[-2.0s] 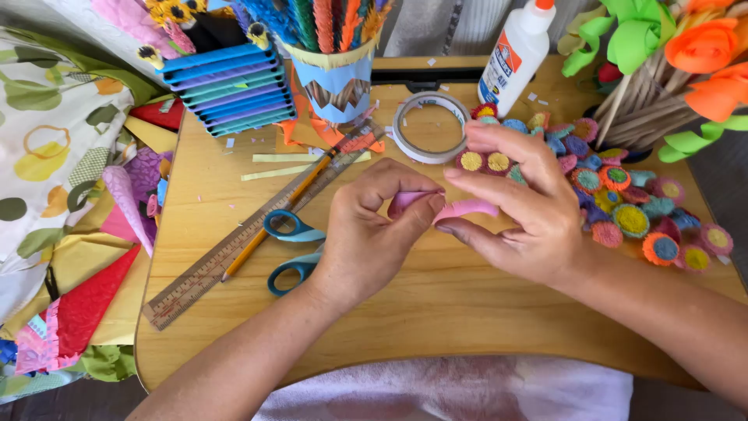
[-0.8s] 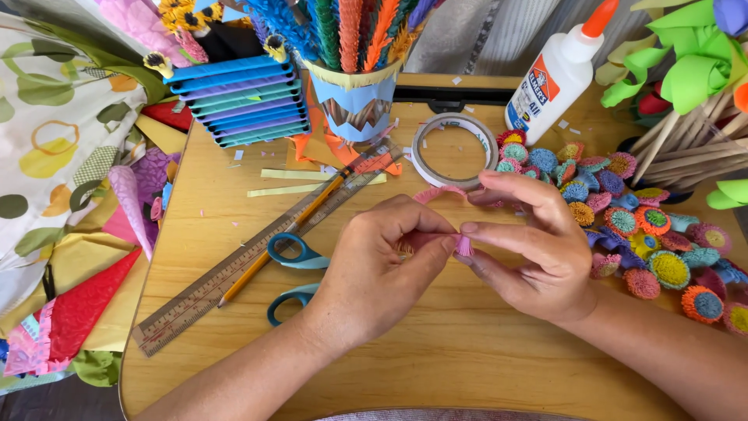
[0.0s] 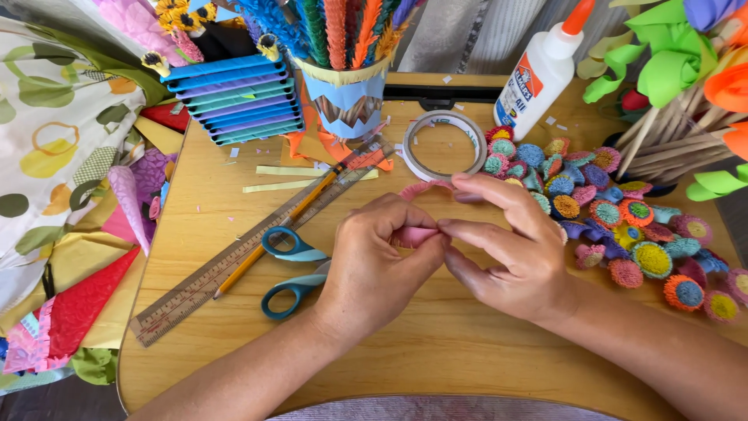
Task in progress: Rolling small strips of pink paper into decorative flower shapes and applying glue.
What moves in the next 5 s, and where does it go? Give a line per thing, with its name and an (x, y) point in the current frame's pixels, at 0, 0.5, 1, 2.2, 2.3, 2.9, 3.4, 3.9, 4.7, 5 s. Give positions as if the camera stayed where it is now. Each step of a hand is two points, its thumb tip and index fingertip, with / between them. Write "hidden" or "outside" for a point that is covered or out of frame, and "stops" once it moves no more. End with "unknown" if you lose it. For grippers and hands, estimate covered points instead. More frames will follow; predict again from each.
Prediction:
pink fringed paper strip: (416, 236) (428, 239) (454, 237) (429, 251) (430, 252) (413, 185) (432, 216) (407, 246) (417, 243) (418, 244)
left hand: (436, 236)/(435, 241) (450, 238)/(448, 245) (448, 231)/(452, 234) (452, 243)/(443, 250) (455, 243)/(446, 248) (467, 246)/(463, 254) (394, 189)/(388, 214) (439, 277)/(424, 180) (457, 253)/(445, 181) (459, 255)/(445, 185)
right hand: (441, 236)/(443, 225) (449, 248)/(452, 224) (453, 245)/(458, 219) (452, 250)/(464, 217) (453, 261)/(461, 226) (471, 261)/(457, 203) (481, 234)/(508, 165) (461, 253)/(495, 210) (459, 257)/(511, 208) (458, 258)/(523, 216)

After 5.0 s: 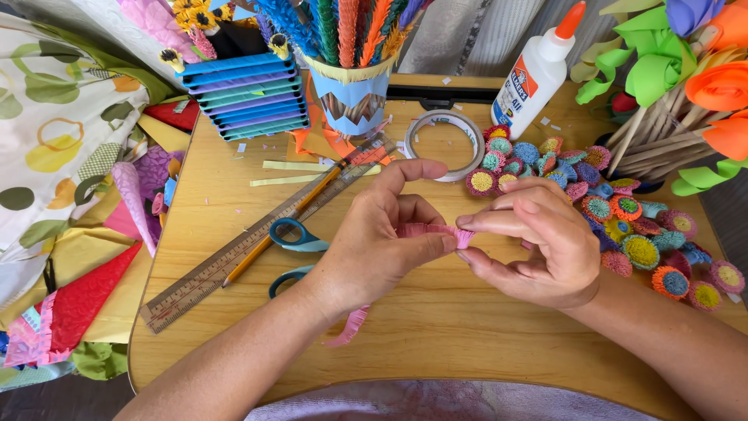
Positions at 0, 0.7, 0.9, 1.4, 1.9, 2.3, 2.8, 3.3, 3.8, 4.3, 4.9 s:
pink fringed paper strip: (421, 230) (436, 233) (436, 228) (423, 225) (419, 226) (420, 223) (419, 228) (425, 234) (427, 236) (423, 232) (417, 218)
left hand: (459, 241)/(447, 176) (460, 249)/(462, 169) (459, 243)/(458, 167) (460, 240)/(437, 163) (461, 234)/(447, 178) (460, 233)/(451, 227) (461, 235)/(452, 233) (466, 249)/(469, 237) (467, 249)/(469, 237) (465, 241)/(460, 229) (457, 228)/(446, 220)
right hand: (459, 246)/(521, 200) (468, 260)/(560, 190) (465, 259)/(545, 177) (455, 236)/(464, 212) (464, 230)/(464, 211) (463, 229)/(464, 208) (463, 233)/(466, 213) (474, 254)/(472, 227) (465, 251)/(474, 207) (467, 232)/(464, 212) (465, 225)/(467, 203)

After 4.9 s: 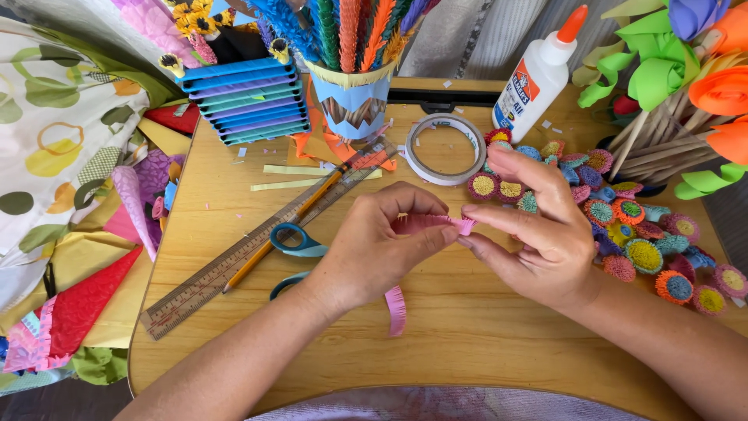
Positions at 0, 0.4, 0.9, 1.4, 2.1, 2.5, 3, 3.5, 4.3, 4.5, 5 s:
pink fringed paper strip: (418, 222) (422, 228) (429, 235) (430, 238) (438, 240) (428, 234) (426, 238) (427, 242) (432, 245) (428, 238) (424, 228)
left hand: (459, 232)/(448, 223) (460, 236)/(455, 231) (463, 245)/(463, 243) (466, 255)/(474, 241) (458, 248)/(464, 237) (465, 240)/(459, 230) (462, 242)/(457, 240) (470, 253)/(462, 248) (471, 262)/(480, 255) (466, 248)/(473, 236) (460, 234)/(454, 230)
right hand: (467, 229)/(469, 207) (467, 232)/(466, 211) (467, 245)/(468, 224) (472, 260)/(472, 231) (465, 237)/(469, 225) (469, 232)/(477, 209) (466, 242)/(475, 218) (471, 260)/(476, 232) (476, 267)/(478, 232) (465, 248)/(469, 220) (464, 231)/(468, 213)

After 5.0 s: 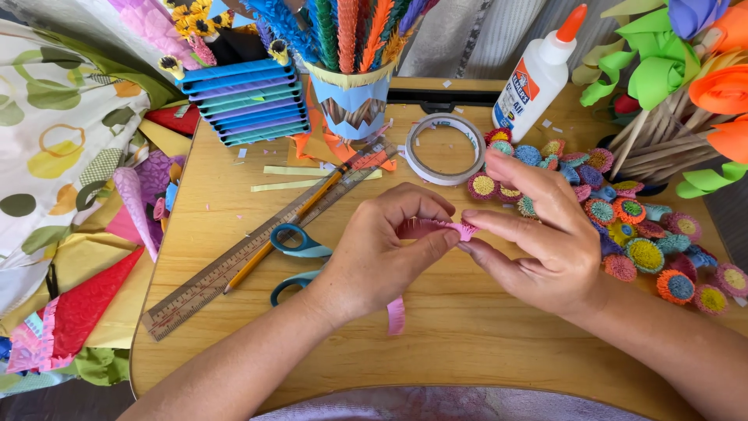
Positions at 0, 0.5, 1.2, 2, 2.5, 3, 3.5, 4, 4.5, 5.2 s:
pink fringed paper strip: (423, 228) (426, 234) (435, 239) (434, 232) (430, 232) (427, 233) (430, 237) (435, 238) (434, 242) (416, 225)
left hand: (459, 234)/(452, 230) (458, 238)/(452, 240) (471, 250)/(474, 244) (467, 243)/(469, 236) (469, 240)/(465, 228) (462, 235)/(455, 235) (465, 240)/(456, 240) (469, 252)/(463, 236) (473, 260)/(464, 201) (453, 230)/(433, 176)
right hand: (463, 230)/(467, 212) (464, 241)/(467, 221) (471, 263)/(475, 231) (462, 244)/(468, 218) (467, 233)/(469, 217) (467, 233)/(471, 217) (468, 241)/(472, 227) (474, 259)/(476, 228) (469, 265)/(501, 216) (445, 241)/(464, 203)

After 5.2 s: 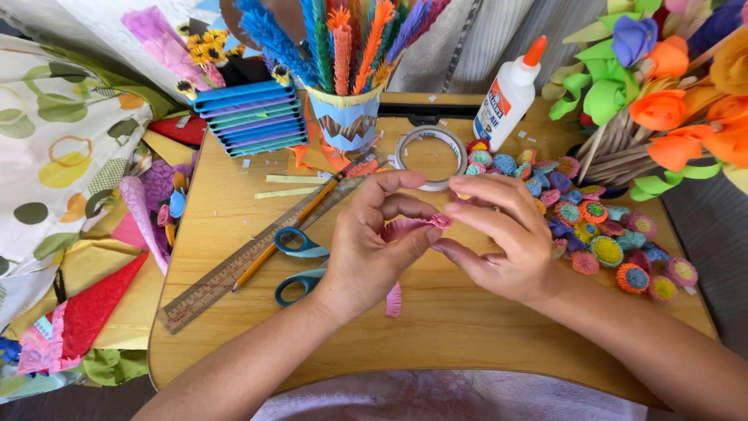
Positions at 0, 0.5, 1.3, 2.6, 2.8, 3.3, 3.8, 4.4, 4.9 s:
pink fringed paper strip: (407, 226) (438, 217) (432, 221) (398, 222) (396, 222) (402, 223) (404, 229) (400, 221) (402, 221)
left hand: (439, 230)/(422, 183) (428, 213)/(431, 192) (411, 219)/(426, 165) (435, 222)/(427, 217) (431, 217)/(421, 214) (433, 222)/(426, 219) (438, 230)/(432, 224) (428, 218)/(429, 219) (428, 218)/(426, 220)
right hand: (432, 240)/(448, 207) (452, 211)/(422, 173) (459, 235)/(480, 157) (434, 213)/(434, 179) (431, 214)/(420, 196) (437, 227)/(434, 205) (441, 231)/(438, 231) (434, 232)/(440, 214) (429, 224)/(434, 213)

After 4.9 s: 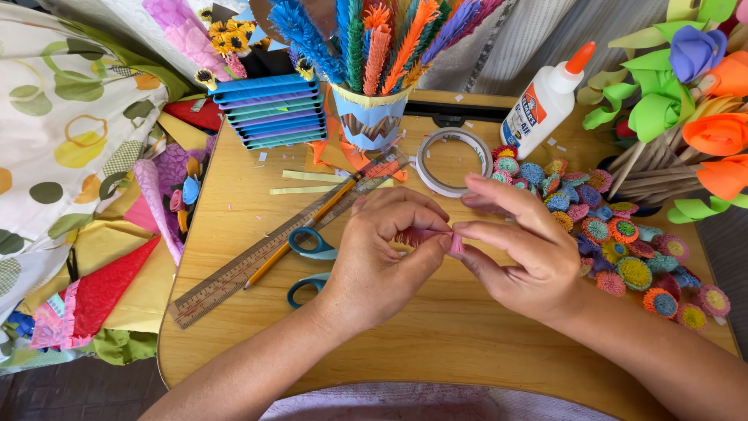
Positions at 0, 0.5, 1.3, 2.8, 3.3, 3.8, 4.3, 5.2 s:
pink fringed paper strip: (421, 236) (438, 239) (333, 198) (425, 227) (422, 230) (420, 225) stops
left hand: (449, 236)/(447, 237) (453, 231)/(445, 236) (452, 248)/(466, 248) (455, 230)/(429, 169) (449, 231)/(435, 180) (450, 228)/(428, 176) stops
right hand: (449, 240)/(456, 230) (456, 240)/(473, 201) (466, 240)/(443, 200) (466, 232)/(467, 166) (469, 231)/(466, 168) (466, 227)/(470, 164) (463, 234)/(477, 162) (466, 224)/(468, 163)

